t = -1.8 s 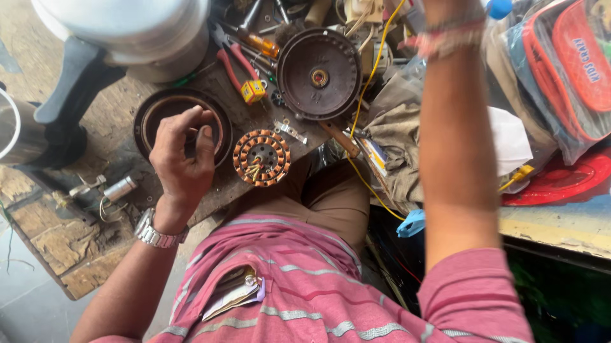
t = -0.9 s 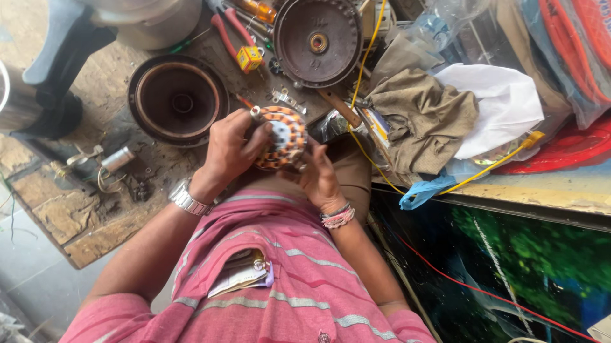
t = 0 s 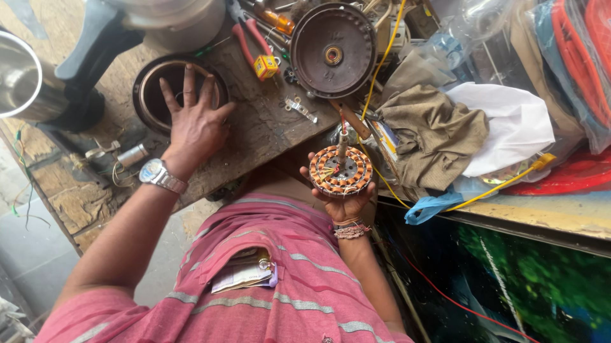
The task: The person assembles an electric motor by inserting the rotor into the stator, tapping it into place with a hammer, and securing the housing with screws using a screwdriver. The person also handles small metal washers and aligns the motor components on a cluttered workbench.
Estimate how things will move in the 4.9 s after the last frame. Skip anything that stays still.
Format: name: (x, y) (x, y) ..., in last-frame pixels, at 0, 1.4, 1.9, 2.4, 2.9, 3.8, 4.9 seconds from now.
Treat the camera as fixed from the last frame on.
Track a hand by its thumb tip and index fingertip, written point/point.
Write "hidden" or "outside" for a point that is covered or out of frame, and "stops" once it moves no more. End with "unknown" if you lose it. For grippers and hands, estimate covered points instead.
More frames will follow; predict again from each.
copper-wound stator with shaft: (341, 171) (338, 135) (330, 134) (303, 111) (317, 125) (266, 135) (242, 115)
maroon motor cover with rim holes: (333, 51) (273, 73) (293, 91) (316, 133) (317, 147) (283, 151) (240, 120)
cream and maroon motor housing bowl: (180, 95) (180, 95) (180, 95) (180, 95) (176, 104) (133, 103) (133, 103)
hammer with wooden handle: (349, 116) (349, 116) (349, 116) (349, 116) (349, 116) (349, 116) (324, 103)
left hand: (231, 128)/(238, 105) (253, 93)/(238, 91) (277, 120)/(260, 116) (284, 176)/(285, 157) (192, 152)/(187, 135) (239, 153)/(260, 151) (224, 131)/(216, 117)
right hand: (375, 187)/(334, 147) (319, 157)/(365, 102) (316, 147)/(357, 102) (355, 144)/(319, 122) (355, 151)/(324, 124) (312, 156)/(301, 130) (340, 111)/(341, 87)

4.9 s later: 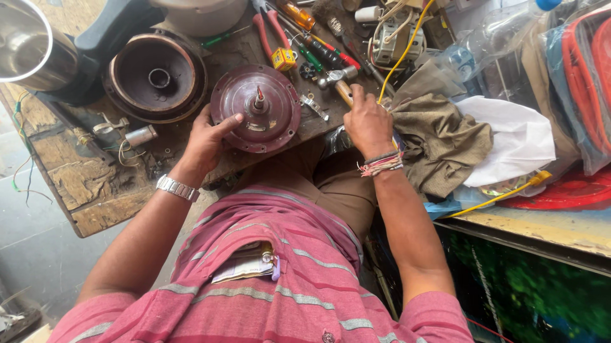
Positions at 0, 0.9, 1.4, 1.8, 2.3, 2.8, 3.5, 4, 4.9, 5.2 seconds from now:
hammer with wooden handle: (348, 98) (281, 119) (284, 120) (283, 120) (284, 124) (382, 84) (281, 116) (280, 119) (373, 89) (288, 118)
left hand: (238, 117)/(229, 103) (232, 121)/(233, 112) (230, 120)/(232, 114) stops
right hand: (353, 110)/(357, 86) (289, 135)/(297, 110) (291, 135)/(303, 113) (294, 137)/(302, 116) (288, 145)/(297, 124) (349, 132)/(357, 114) (293, 128)/(303, 109) (286, 133)/(301, 106) (342, 133)/(366, 103) (287, 138)/(302, 110)

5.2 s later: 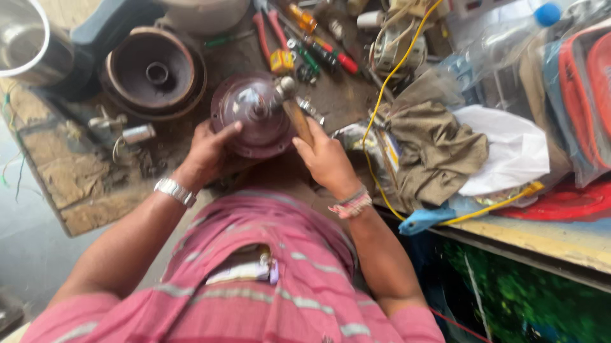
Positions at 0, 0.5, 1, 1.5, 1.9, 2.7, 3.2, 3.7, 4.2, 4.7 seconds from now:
copper-wound stator with shaft: (260, 109) (255, 110) (257, 105) (261, 103) (261, 104) (285, 133) (267, 134) (260, 133) (174, 167) (165, 162)
maroon motor cover with rim holes: (254, 115) (252, 118) (256, 111) (260, 111) (262, 112) (274, 122) (258, 130) (254, 132) (170, 161) (158, 159)
cream and maroon motor housing bowl: (155, 71) (155, 71) (155, 71) (155, 71) (155, 71) (155, 71) (155, 71) (155, 71) (155, 71) (168, 73)
hammer with wooden handle: (298, 118) (299, 121) (304, 118) (365, 108) stops
left hand: (239, 123)/(241, 115) (237, 122)/(239, 113) (240, 124)/(241, 114) (244, 123)/(225, 106) (277, 124)/(237, 72) (265, 92)/(270, 92) (258, 116)/(282, 108) (255, 131)/(287, 121) (165, 136)/(219, 140) (134, 131)/(194, 127)
right hand: (294, 138)/(309, 111) (301, 141)/(313, 118) (300, 141)/(312, 129) (356, 124)/(365, 101) (309, 119)/(319, 106) (312, 149)/(328, 128) (276, 184)/(293, 108) (282, 154)/(314, 93) (226, 97)/(225, 100) (209, 87)/(221, 86)

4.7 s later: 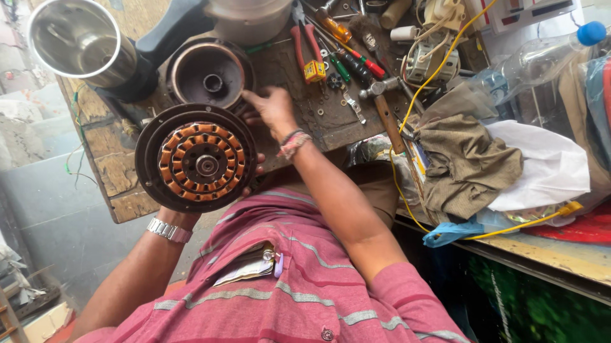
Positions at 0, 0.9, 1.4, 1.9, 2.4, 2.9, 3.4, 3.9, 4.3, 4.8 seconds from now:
copper-wound stator with shaft: (202, 162) (224, 117) (219, 116) (267, 117) (312, 130) (264, 124) (275, 122) (285, 112) (282, 104) (270, 123)
maroon motor cover with rim holes: (196, 158) (211, 116) (203, 114) (249, 116) (296, 127) (310, 132) (323, 131) (327, 128) (318, 131) (315, 134)
cream and maroon motor housing bowl: (211, 78) (300, 114) (339, 121) (373, 164) (335, 139) (339, 140) (355, 139) (365, 142) (352, 149) (344, 144)
left hand: (177, 131)/(231, 131) (201, 103)/(247, 99) (194, 99)/(238, 90) (233, 99)/(271, 90) (278, 106)/(302, 90) (289, 112)/(305, 94) (297, 110)/(306, 91) (312, 102)/(311, 88) (311, 104)/(319, 84) (294, 114)/(303, 97)
right hand: (246, 93)/(256, 93) (311, 116)/(328, 95) (355, 121)/(366, 94) (378, 134)/(356, 108) (359, 118)/(323, 100) (359, 117)/(323, 101) (319, 133)/(334, 103) (310, 143)/(327, 105) (315, 140)/(320, 105) (353, 124)/(326, 109)

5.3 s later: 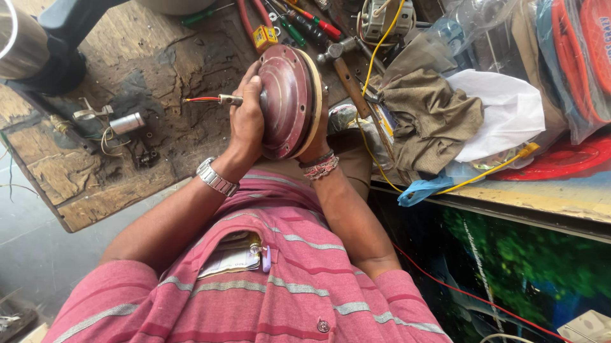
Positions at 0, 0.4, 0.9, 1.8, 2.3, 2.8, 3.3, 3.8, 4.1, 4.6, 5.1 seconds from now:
copper-wound stator with shaft: (231, 100) (228, 102) hidden hidden hidden hidden hidden hidden hidden (210, 84) (213, 105)
maroon motor cover with rim holes: (284, 103) (278, 103) (192, 107) hidden hidden hidden hidden hidden hidden (224, 92) (219, 103)
cream and maroon motor housing bowl: (313, 105) (305, 104) (241, 116) (223, 105) (222, 101) (221, 100) (220, 99) (219, 104) (216, 100) hidden hidden
hammer with wooden handle: (350, 82) (350, 82) (351, 80) (323, 135) (277, 143) (282, 154) (280, 159) (308, 168) (317, 129) (375, 104) (369, 82)
left hand: (253, 80)/(260, 63) (249, 79)/(261, 64) (235, 101)/(266, 91) (207, 80)/(258, 67) (223, 84)/(265, 72) (225, 80)/(263, 69) (231, 77)/(265, 65) (237, 91)/(266, 78) (216, 86)/(245, 70) (226, 77)/(224, 36) (225, 114)/(199, 57)
right hand: (283, 104)/(297, 76) (321, 81)/(288, 66) (331, 93)/(351, 70) (319, 153)/(318, 136) (280, 168)/(287, 151) (286, 180)/(288, 173) (282, 184)/(293, 167) (281, 174)/(293, 155) (309, 150)/(320, 139) (372, 119)/(386, 100) (370, 100)/(372, 78)

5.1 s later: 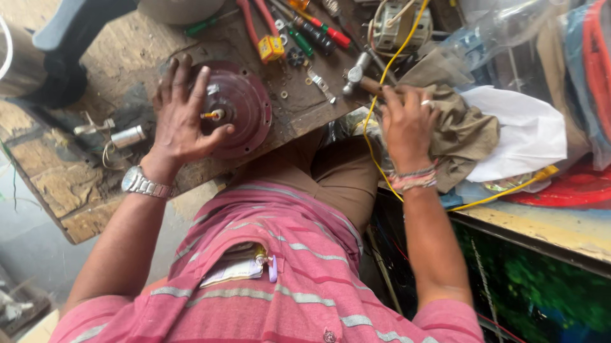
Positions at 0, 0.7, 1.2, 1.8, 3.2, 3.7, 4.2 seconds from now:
copper-wound stator with shaft: (218, 114) (221, 112) (245, 88) (236, 81) (236, 81) (236, 81) (234, 75)
maroon motor cover with rim holes: (224, 111) (223, 115) (241, 89) (236, 87) (236, 87) (236, 87) (234, 81)
small screw: hidden hidden hidden hidden (243, 148) (276, 109) (272, 105)
left hand: (230, 122)/(204, 65) (177, 117)/(173, 103) (205, 113)/(193, 90) (187, 143)/(181, 137) (242, 157)/(240, 149) (189, 76)/(176, 67) (185, 64)/(184, 64)
right hand: (379, 109)/(382, 88) (262, 133)/(269, 111) (287, 105)/(294, 82) (289, 109)/(293, 93) (249, 159)/(245, 143) (280, 112)/(278, 102) (283, 110)/(278, 90)

